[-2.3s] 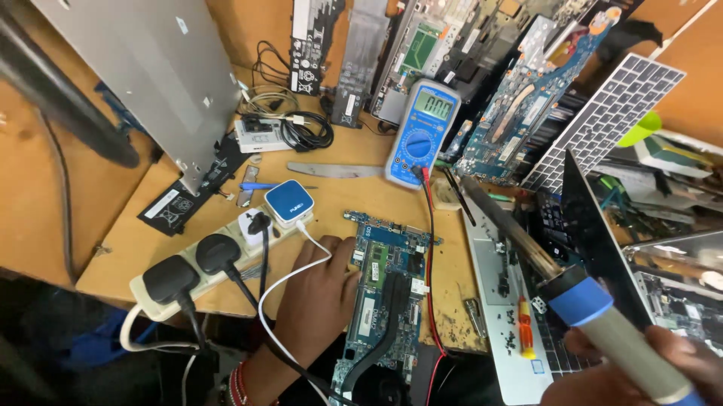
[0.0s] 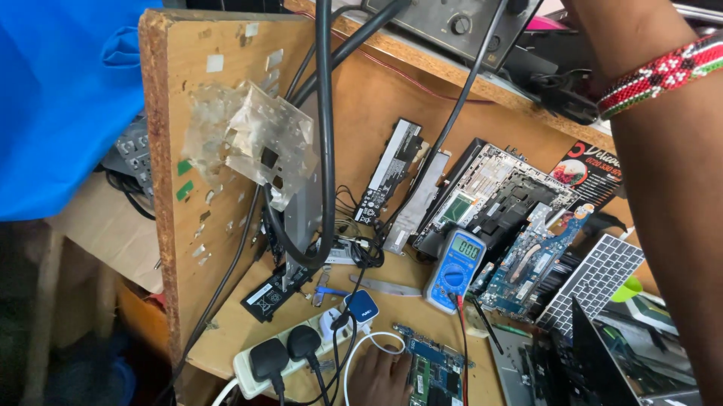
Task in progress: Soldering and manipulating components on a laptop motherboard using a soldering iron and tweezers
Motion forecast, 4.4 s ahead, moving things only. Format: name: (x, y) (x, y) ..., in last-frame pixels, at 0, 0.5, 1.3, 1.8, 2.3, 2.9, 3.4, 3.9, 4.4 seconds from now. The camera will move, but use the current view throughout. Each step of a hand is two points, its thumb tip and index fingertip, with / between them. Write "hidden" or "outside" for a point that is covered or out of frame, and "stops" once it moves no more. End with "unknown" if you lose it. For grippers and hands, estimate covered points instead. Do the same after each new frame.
black tweezers: (488, 327) (488, 327) (488, 327) (488, 327) (488, 327) (488, 327) (491, 329) outside outside
small black spool of copper wire: hidden hidden hidden (367, 389) (417, 374) (420, 371) hidden hidden hidden
left hand: (411, 395)/(407, 358) (418, 388)/(417, 355) outside/(361, 390) outside/(391, 388) (436, 394)/(438, 374) (443, 395)/(439, 369) (432, 389)/(430, 365) (423, 375)/(425, 362) (424, 364)/(422, 364)

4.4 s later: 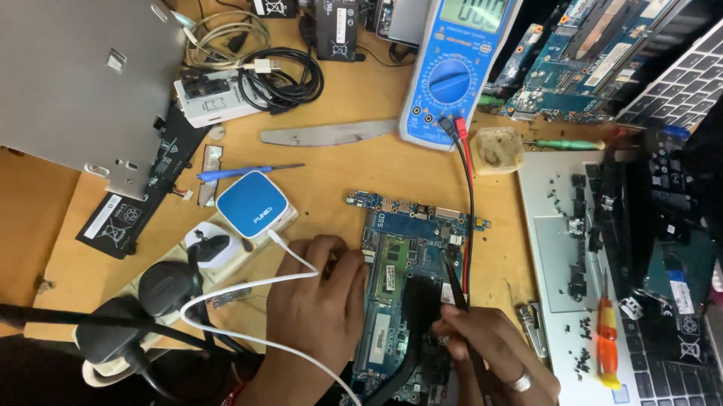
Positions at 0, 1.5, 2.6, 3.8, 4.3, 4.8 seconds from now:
black tweezers: (461, 304) (430, 288) (408, 229) (393, 220) (401, 221) (405, 228)
left hand: (362, 263)/(361, 261) (366, 262)/(365, 268) (375, 275)/(374, 280) unknown
right hand: (452, 354)/(442, 307) (409, 313)/(393, 300) (401, 267)/(395, 262) (396, 274)/(388, 259) (413, 282)/(405, 266) (411, 281)/(405, 262)

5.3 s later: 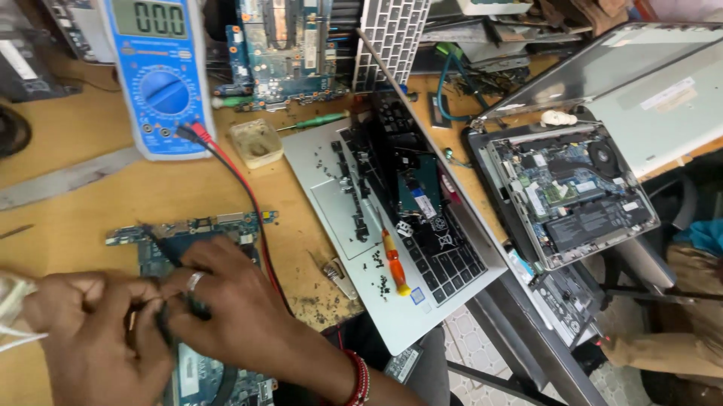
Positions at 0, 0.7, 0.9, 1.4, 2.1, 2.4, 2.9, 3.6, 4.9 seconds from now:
black tweezers: (172, 257) (156, 256) (154, 248) (175, 246) (164, 252) (166, 253) (159, 257) (159, 255) (172, 250)
small black spool of copper wire: hidden (111, 323) (98, 317) (96, 316) (94, 315) (92, 314) hidden hidden hidden
left hand: (138, 311)/(150, 300) (143, 326)/(119, 294) (114, 320)/(114, 299) (142, 309)/(128, 295) (105, 294)/(114, 300) (113, 298)/(122, 299) (100, 302)/(126, 302) (103, 300)/(127, 304) (101, 312)/(116, 305)
right hand: (169, 293)/(165, 291) (142, 290)/(139, 292) (142, 287)/(138, 285) (150, 280)/(150, 284) (145, 286)/(146, 289) (149, 288)/(146, 287) (150, 285)/(145, 291) (152, 280)/(146, 292) (147, 290)/(149, 287)

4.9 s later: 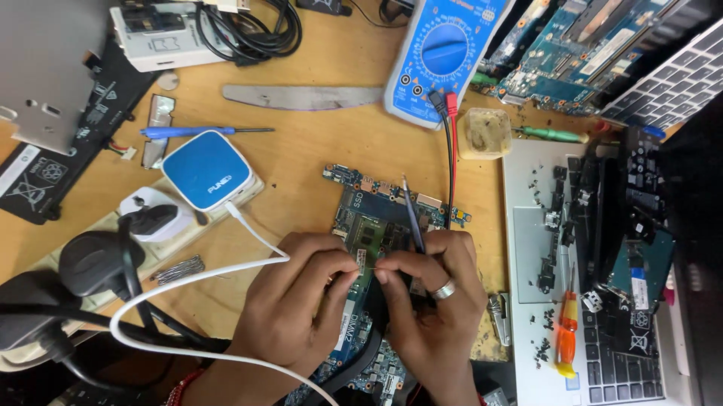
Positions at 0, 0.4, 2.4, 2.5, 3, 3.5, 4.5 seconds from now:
black tweezers: (417, 235) (457, 284) hidden (584, 328) (506, 304) (462, 341) (465, 367)
small black spool of copper wire: hidden hidden (383, 396) (353, 322) (324, 286) (301, 256) (301, 256)
left hand: (350, 271)/(354, 266) (371, 330)/(363, 307) (389, 396)/(399, 405) (354, 367)/(373, 369) (361, 315)/(349, 290) (392, 375)/(395, 343) (397, 372)/(399, 363)
right hand: (380, 263)/(380, 259) (408, 315)/(406, 315) outside/(526, 392) (491, 374)/(500, 376) (457, 318)/(454, 322) (408, 356)/(406, 356) (406, 374)/(401, 372)

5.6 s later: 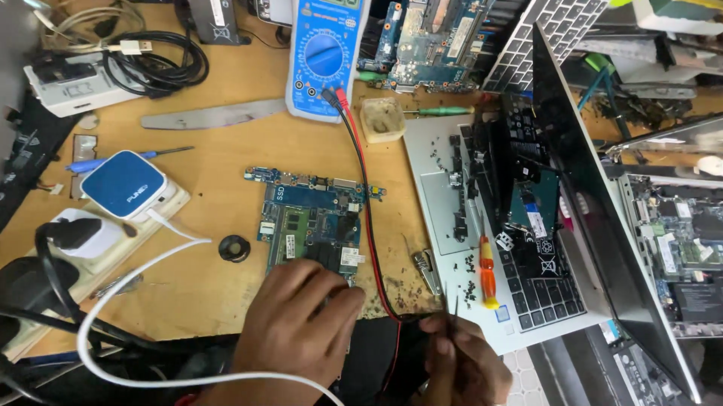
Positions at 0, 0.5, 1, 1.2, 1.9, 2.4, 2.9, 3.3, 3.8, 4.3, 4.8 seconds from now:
left hand: (354, 295)/(356, 300) (363, 306)/(348, 326) (357, 307)/(350, 326) (357, 309)/(352, 327) (367, 316)/(355, 324) (361, 316)/(355, 322) (360, 328)/(354, 327) (344, 332)/(347, 332) (356, 335)/(350, 332) (360, 331)/(351, 332) (361, 338)/(355, 334)
right hand: (443, 338)/(456, 340) (400, 354)/(387, 336) (397, 352)/(373, 332) (397, 351)/(374, 334) (396, 356)/(375, 336) (394, 349)/(375, 336) (396, 318)/(372, 309) (393, 337)/(381, 325) (403, 325)/(383, 319) (402, 335)/(385, 326) (400, 337)/(386, 326)

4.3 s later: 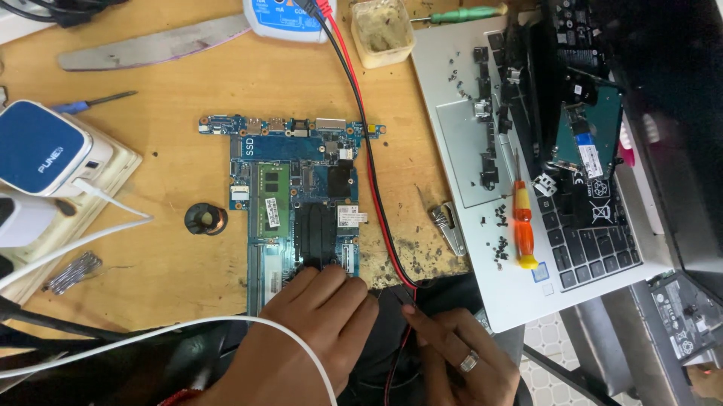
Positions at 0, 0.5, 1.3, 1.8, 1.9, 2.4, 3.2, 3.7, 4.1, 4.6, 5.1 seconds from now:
black tweezers: hidden hidden (468, 302) (480, 287) (485, 286) (491, 299) (480, 289) (476, 290) (480, 287) (508, 323) (451, 333)
left hand: (369, 314)/(359, 312) (371, 322)/(364, 315) (388, 339)/(394, 333) (415, 353)/(402, 356) (412, 347)/(393, 361) (424, 357)/(414, 325) (395, 341)/(389, 336) (398, 353)/(412, 331) (409, 349)/(400, 345) (378, 278)/(374, 293) (371, 269)/(359, 289)
right hand: (422, 317)/(400, 309) (418, 318)/(400, 307) (444, 318)/(435, 289) (424, 333)/(418, 328) (424, 332)/(419, 329) (411, 336)/(414, 337) (403, 327)/(407, 330) (401, 335)/(410, 349) (415, 330)/(418, 342) (483, 324)/(429, 304) (466, 378)/(465, 318)

